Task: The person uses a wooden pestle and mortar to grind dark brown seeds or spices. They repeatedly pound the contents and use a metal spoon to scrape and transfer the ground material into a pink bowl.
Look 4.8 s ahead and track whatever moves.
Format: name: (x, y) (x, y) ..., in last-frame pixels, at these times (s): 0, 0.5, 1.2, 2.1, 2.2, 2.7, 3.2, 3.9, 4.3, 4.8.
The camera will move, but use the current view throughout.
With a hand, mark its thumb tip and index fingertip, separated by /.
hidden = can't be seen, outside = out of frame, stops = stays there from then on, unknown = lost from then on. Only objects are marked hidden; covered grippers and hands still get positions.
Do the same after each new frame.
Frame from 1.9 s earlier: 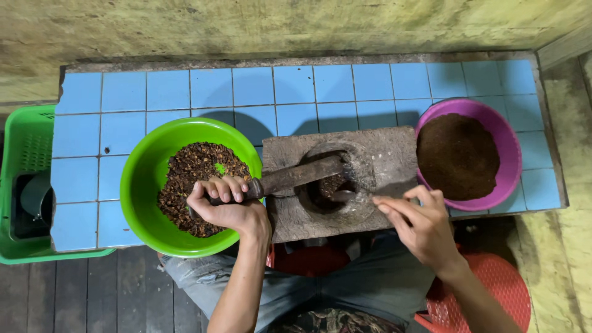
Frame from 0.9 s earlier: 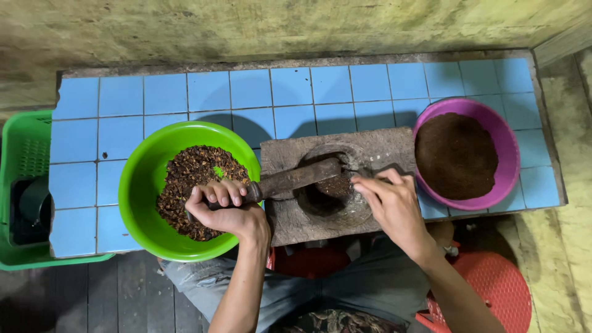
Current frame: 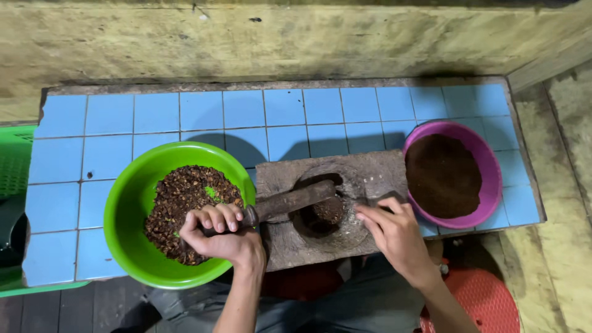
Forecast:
dark wooden pestle: (265, 210) (264, 211) (276, 214) (291, 203) (296, 201) (298, 203) (309, 205) (303, 227) (302, 207) (322, 222)
metal spoon: (356, 203) (348, 205) (389, 207) (392, 189) (395, 188) (399, 184) (402, 187) (400, 189) stops
left hand: (192, 218)/(209, 229) (191, 217)/(209, 228) (293, 194)/(289, 216) (315, 180)/(304, 209) (319, 180)/(309, 208) (322, 179)/(315, 206) (332, 184)/(330, 209) (326, 203)/(323, 232) (323, 186)/(321, 213) (343, 200)/(335, 223)
right hand: (361, 222)/(356, 206) (354, 223)/(350, 208) (419, 215)/(416, 208) (434, 202)/(421, 197) (441, 204)/(426, 197) (449, 213)/(426, 196) (447, 218)/(424, 203) (448, 219)/(422, 205) stops

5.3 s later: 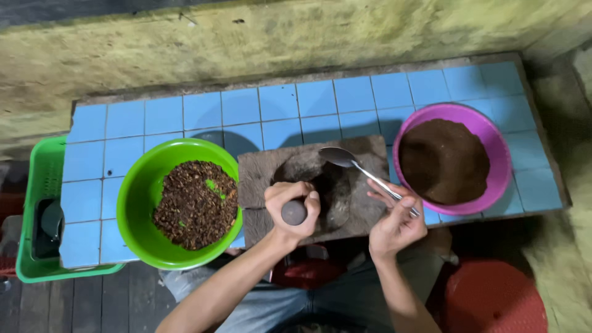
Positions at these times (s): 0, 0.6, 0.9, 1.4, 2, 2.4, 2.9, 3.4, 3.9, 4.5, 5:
dark wooden pestle: (295, 211) (283, 206) (251, 210) (259, 208) (269, 198) (283, 192) (303, 191) (301, 183) (293, 181) (297, 189) (275, 207)
left hand: (314, 189)/(307, 211) (301, 186)/(295, 208) (273, 186)/(273, 209) (282, 186)/(276, 211) (289, 175)/(286, 197) (302, 175)/(296, 195) (324, 178)/(313, 196) (319, 168)/(310, 187) (310, 166)/(303, 186) (315, 173)/(306, 193) (297, 189)/(288, 213)

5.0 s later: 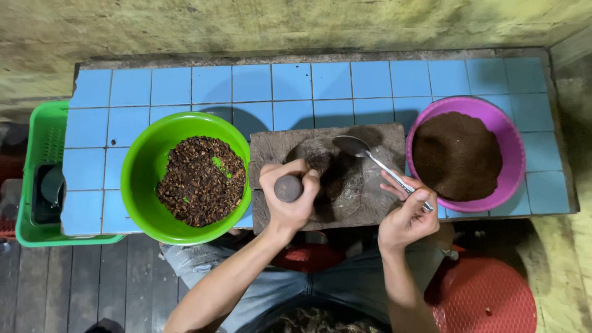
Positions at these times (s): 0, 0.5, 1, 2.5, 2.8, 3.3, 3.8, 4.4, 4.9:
dark wooden pestle: (290, 188) (293, 175) (301, 176) (290, 161) (295, 159) (287, 157) (280, 191) (275, 205) (285, 188)
left hand: (314, 171)/(303, 195) (320, 158)/(312, 180) (327, 158)/(318, 182) (312, 145)/(307, 169) (320, 140)/(313, 164) (312, 135)/(312, 164) (308, 165)/(298, 191) (299, 182)/(299, 199) (308, 168)/(302, 187)

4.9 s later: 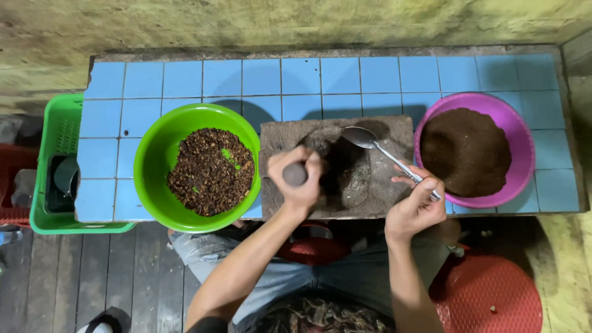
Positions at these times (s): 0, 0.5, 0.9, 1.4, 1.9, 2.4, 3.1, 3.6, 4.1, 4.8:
dark wooden pestle: (296, 175) (318, 156) (319, 176) (294, 182) (284, 174) (296, 191) (316, 154) (309, 153) (310, 171) (302, 186)
left hand: (319, 155)/(312, 174) (341, 140)/(331, 160) (348, 151)/(334, 178) (325, 160)/(315, 185) (316, 153)/(306, 181) (328, 170)/(320, 196) (312, 116)/(310, 141) (301, 118)/(295, 140) (332, 153)/(324, 178) (333, 166)/(318, 193)

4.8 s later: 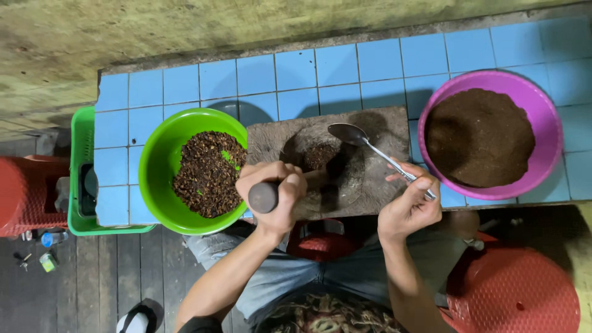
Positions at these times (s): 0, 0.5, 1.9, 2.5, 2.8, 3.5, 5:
dark wooden pestle: (270, 194) (272, 187) (268, 176) (304, 163) (275, 174) (253, 177) (238, 167)
metal spoon: (380, 154) (380, 152) (380, 154) (380, 153) (379, 154) (329, 173) (320, 166)
left hand: (300, 172)/(289, 199) (298, 165)/(288, 190) (295, 148)/(290, 178) (328, 144)/(319, 167) (295, 152)/(293, 173) (200, 164)/(209, 181) (170, 168)/(196, 180)
right hand: (427, 179)/(402, 170) (429, 180)/(403, 170) (428, 181)/(403, 171) (428, 179)/(403, 171) (424, 181)/(400, 172) (334, 180)/(328, 176) (333, 185)/(324, 173)

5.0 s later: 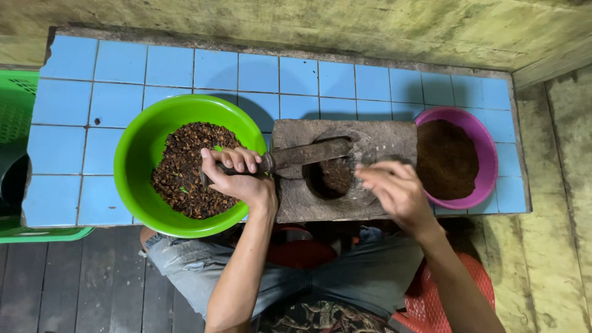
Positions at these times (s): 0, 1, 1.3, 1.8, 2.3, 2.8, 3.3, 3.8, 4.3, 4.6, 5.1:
metal spoon: (354, 167) (364, 159) (355, 177) (361, 201) (359, 164) (364, 191) (358, 168) (360, 196) (359, 167) (354, 180) (368, 180)
right hand: (367, 186)/(357, 174) (381, 173)/(371, 168) (370, 181)/(362, 180) (376, 205)/(371, 202) (370, 174)/(361, 172) (377, 202)/(370, 198) (369, 173)/(363, 174) (372, 204)/(366, 201) (373, 177)/(365, 175) (362, 192)/(349, 186) (384, 190)/(379, 187)

